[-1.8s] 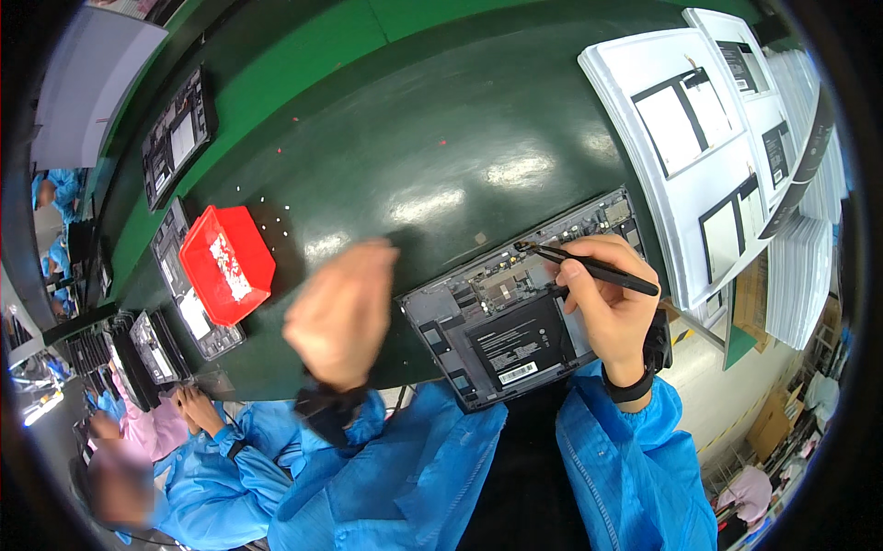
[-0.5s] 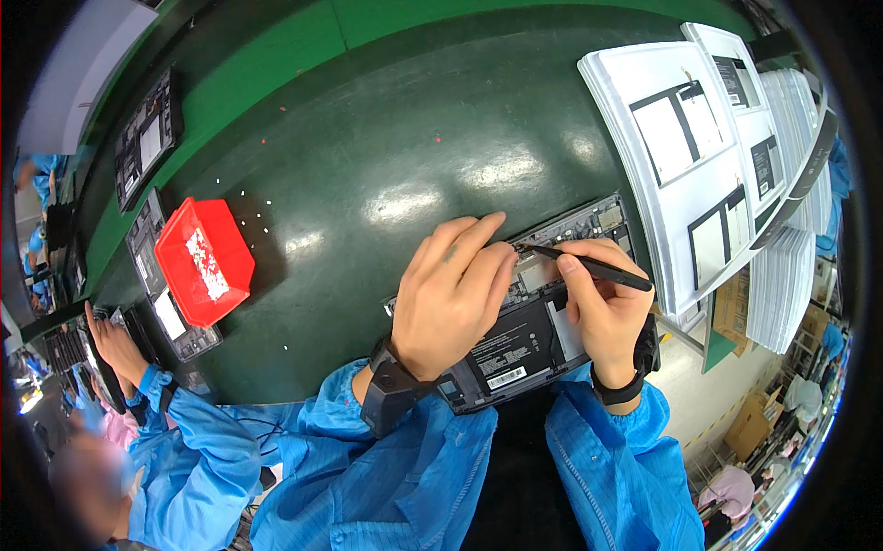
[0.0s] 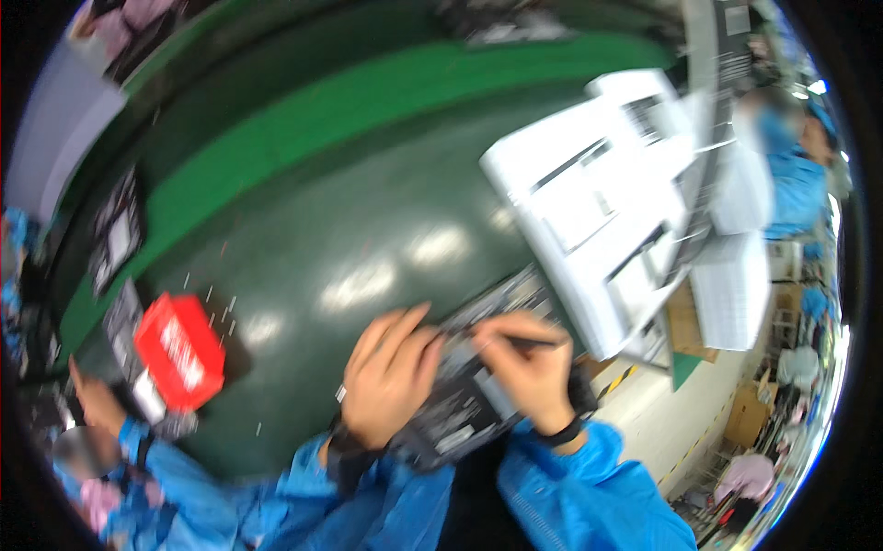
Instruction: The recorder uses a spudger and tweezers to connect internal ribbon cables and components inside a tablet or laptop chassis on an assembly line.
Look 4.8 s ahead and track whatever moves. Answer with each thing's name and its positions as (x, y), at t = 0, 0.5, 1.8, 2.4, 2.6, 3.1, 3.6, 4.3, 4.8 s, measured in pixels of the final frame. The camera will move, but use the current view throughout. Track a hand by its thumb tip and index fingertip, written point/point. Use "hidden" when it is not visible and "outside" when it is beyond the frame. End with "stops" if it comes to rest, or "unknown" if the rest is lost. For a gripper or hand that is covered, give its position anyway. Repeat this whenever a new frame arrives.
black tweezers: (510, 340) (478, 341) (500, 337) (497, 337) (499, 339) (483, 348) (490, 345) (544, 349) (807, 371)
open tablet chassis with battery: (469, 375) (468, 384) (445, 379) (447, 378) (449, 378) (448, 377) (446, 381) (403, 323) (404, 284)
left hand: (436, 344)/(429, 333) (421, 351)/(413, 344) (424, 342)/(416, 333) (415, 363)/(433, 337) (414, 365)/(434, 337) (417, 364)/(428, 342) (419, 370)/(426, 347) (327, 368)/(302, 327) (309, 328)/(291, 289)
right hand: (480, 342)/(479, 331) (459, 344)/(458, 329) (473, 338)/(472, 323) (468, 339)/(467, 326) (472, 339)/(473, 323) (456, 351)/(454, 332) (465, 347)/(467, 331) (521, 357)/(512, 344) (799, 362)/(797, 325)

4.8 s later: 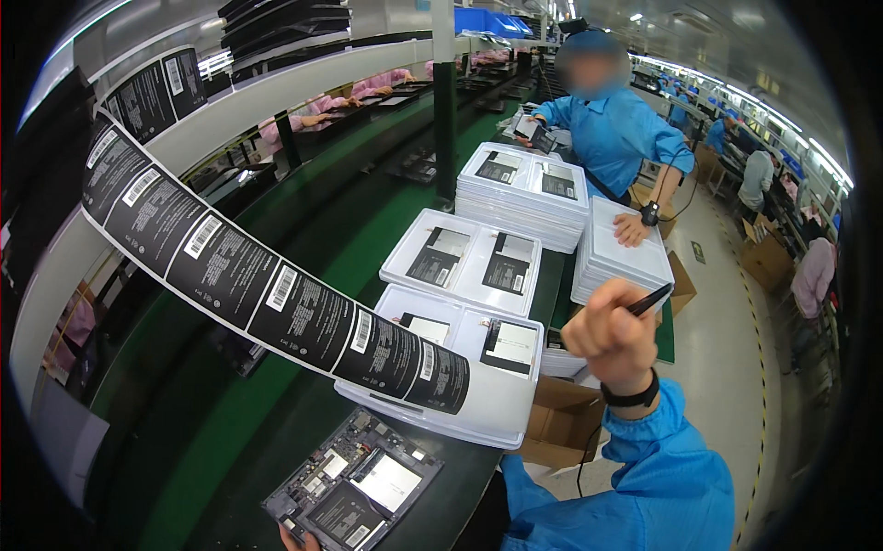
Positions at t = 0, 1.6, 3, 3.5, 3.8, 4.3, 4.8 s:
black tweezers: (643, 304) (538, 409) (657, 293) (623, 264) (587, 384) (552, 438) (395, 411)
open tablet chassis with battery: (353, 484) (354, 490) (354, 497) (347, 501) (341, 503) (310, 471) (264, 490)
left hand: (310, 535)/(289, 518) (311, 542)/(288, 525) (304, 539)/(285, 524) (299, 540)/(285, 523) outside/(288, 529) (287, 539)/(280, 518) (262, 536)/(254, 520)
right hand: (620, 315)/(583, 303) (524, 450)/(485, 411) (733, 395)/(719, 341) (596, 268)/(569, 259) (569, 379)/(562, 383) (527, 445)/(525, 451) (384, 424)/(379, 416)

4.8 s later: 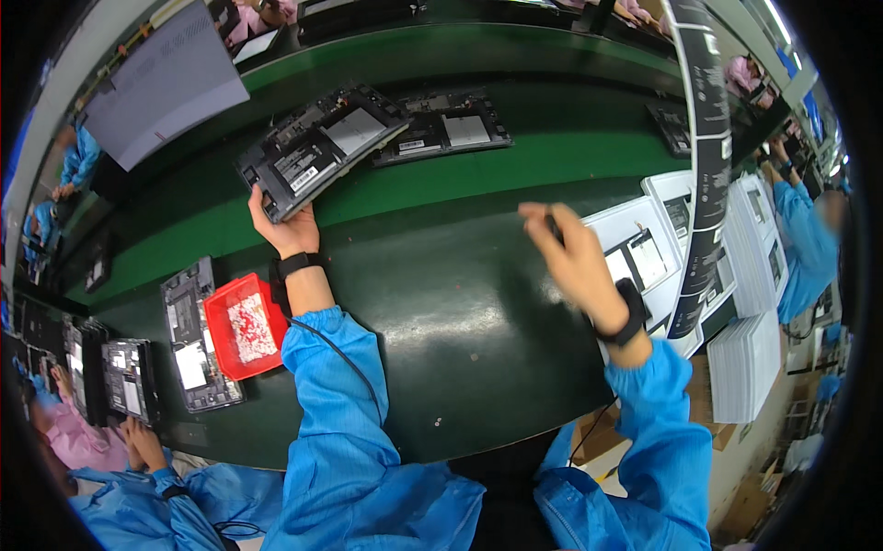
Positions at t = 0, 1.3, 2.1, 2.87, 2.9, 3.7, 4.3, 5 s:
black tweezers: (555, 227) (532, 146) (559, 242) hidden hidden (557, 380) (535, 380) (527, 384)
open tablet chassis with battery: (322, 149) (295, 161) stops
open tablet chassis with battery: (441, 127) (452, 130) (492, 253) (524, 367) (525, 368) (520, 392) (517, 385) (514, 387)
left hand: (252, 188)/(268, 170) (349, 130)/(370, 138) (332, 198)/(380, 201) (380, 316)/(401, 319) (399, 325)/(405, 327) (500, 364)/(505, 353) (481, 370)/(491, 357) (479, 369)/(490, 355)
right hand: (533, 223)/(531, 214) (527, 143)/(526, 148) (560, 231)/(552, 227) (584, 361)/(577, 359) (589, 369)/(583, 367) (533, 376)/(538, 365) (513, 378)/(521, 361) (509, 380)/(514, 365)

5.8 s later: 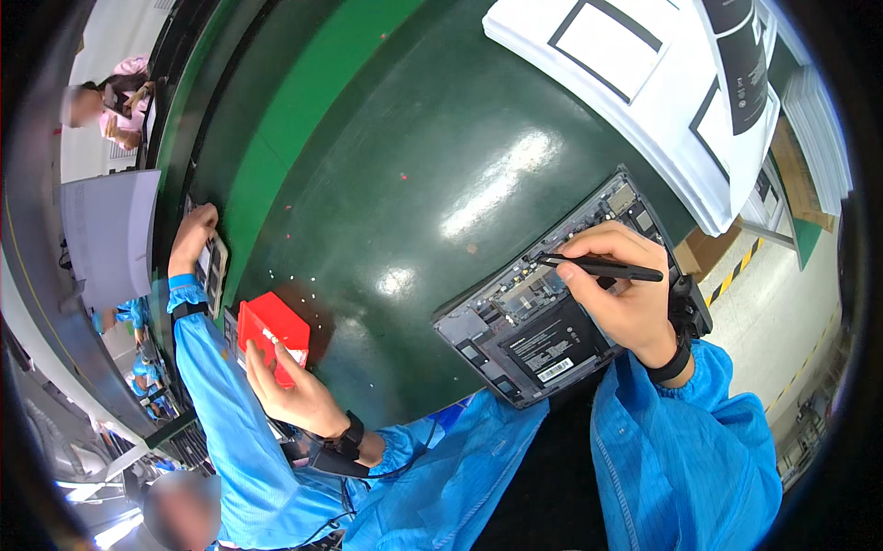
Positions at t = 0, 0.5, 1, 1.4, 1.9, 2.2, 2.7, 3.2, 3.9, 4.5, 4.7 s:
black tweezers: (602, 267) (599, 257) (600, 260) (595, 257) (591, 259) (592, 252) (605, 255) (600, 253) (584, 270) (585, 299) (583, 296)
left hand: (272, 348)/(252, 342) (518, 272)/(515, 251) (524, 273)/(521, 260) (525, 270)/(519, 257) (518, 264)/(509, 254) (520, 268)/(519, 255) (522, 279)/(530, 255) (528, 280)/(535, 251) (518, 288)/(527, 264) stops
right hand: (565, 269)/(570, 255) (565, 260)/(565, 244) (568, 263)/(567, 251) (566, 258)/(564, 246) (564, 260)/(562, 246) (566, 256)/(564, 241) (572, 257)/(573, 242) (567, 256)/(568, 241) (555, 271)/(555, 254) (558, 290)/(550, 270) (555, 290)/(549, 271)

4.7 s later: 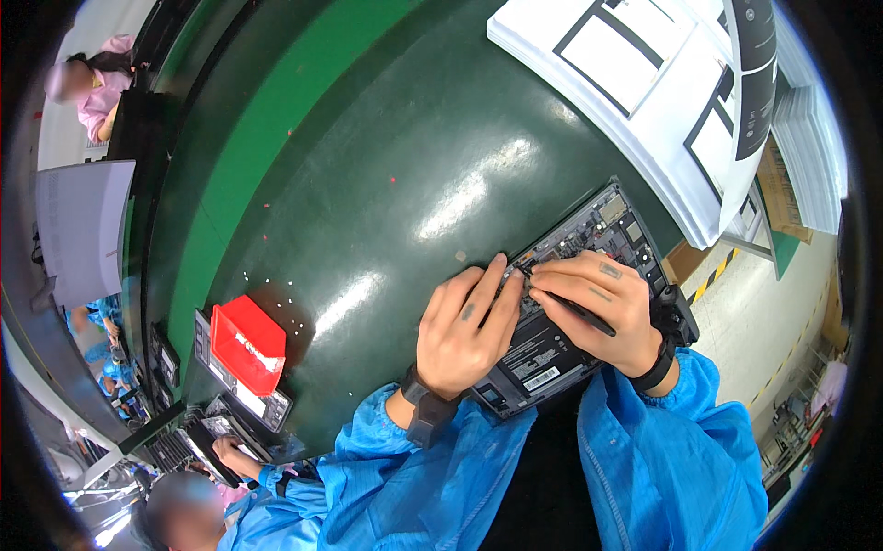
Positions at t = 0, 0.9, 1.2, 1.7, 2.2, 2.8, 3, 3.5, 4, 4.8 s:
black tweezers: (574, 307) (567, 306) (568, 311) (572, 302) (593, 277) (597, 265) (601, 265) (588, 281) (586, 282) (663, 282)
open tablet chassis with battery: (552, 306) (550, 309) (541, 310) (533, 320) (534, 318) (533, 316) (536, 316) (533, 316) (532, 314) (545, 300)
left hand: (504, 300)/(513, 277) (504, 297)/(512, 275) (511, 298)/(515, 277) (518, 298)/(519, 272) (518, 302)/(524, 272) (517, 298)/(522, 270) (517, 296)/(522, 268) (516, 296)/(521, 271) (515, 298)/(520, 272) (450, 365)/(432, 345)
right hand: (544, 301)/(540, 282) (542, 297)/(535, 277) (545, 301)/(533, 279) (545, 288)/(537, 274) (560, 277)/(558, 258) (562, 262)/(558, 248) (564, 264)/(561, 247) (552, 276)/(549, 261) (553, 276)/(551, 263) (625, 289)/(624, 272)

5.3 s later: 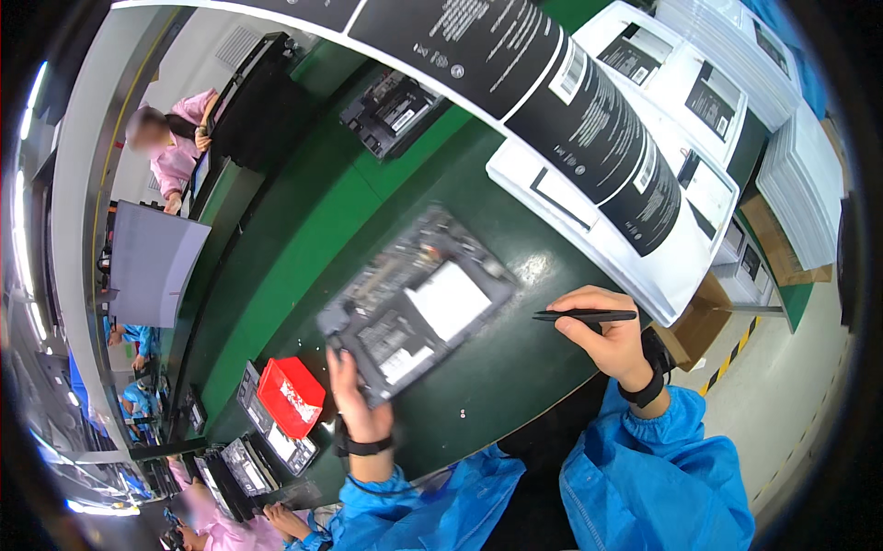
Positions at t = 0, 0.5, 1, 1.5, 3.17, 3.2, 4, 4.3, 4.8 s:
black tweezers: (586, 315) (583, 313) (592, 310) (609, 303) (645, 336) (640, 343) (566, 327) stops
open tablet chassis with battery: (414, 306) (282, 237) stops
open tablet chassis with battery: (395, 107) (395, 107) (395, 107) (350, 104) (541, 357) (541, 358) (542, 352) stops
left hand: (345, 353)/(340, 328) (266, 279)/(252, 274) (410, 168)/(357, 150) (395, 145)/(359, 132) (509, 316)/(505, 306) (514, 322)/(511, 312) (515, 336)/(517, 323) stops
right hand: (559, 327)/(556, 309) (558, 323)/(558, 307) (563, 317)/(564, 302) (585, 309)/(583, 299) (613, 337)/(615, 311) (604, 351)/(607, 323) (540, 332)/(541, 314) (540, 333)/(541, 317) (538, 334)/(538, 320)

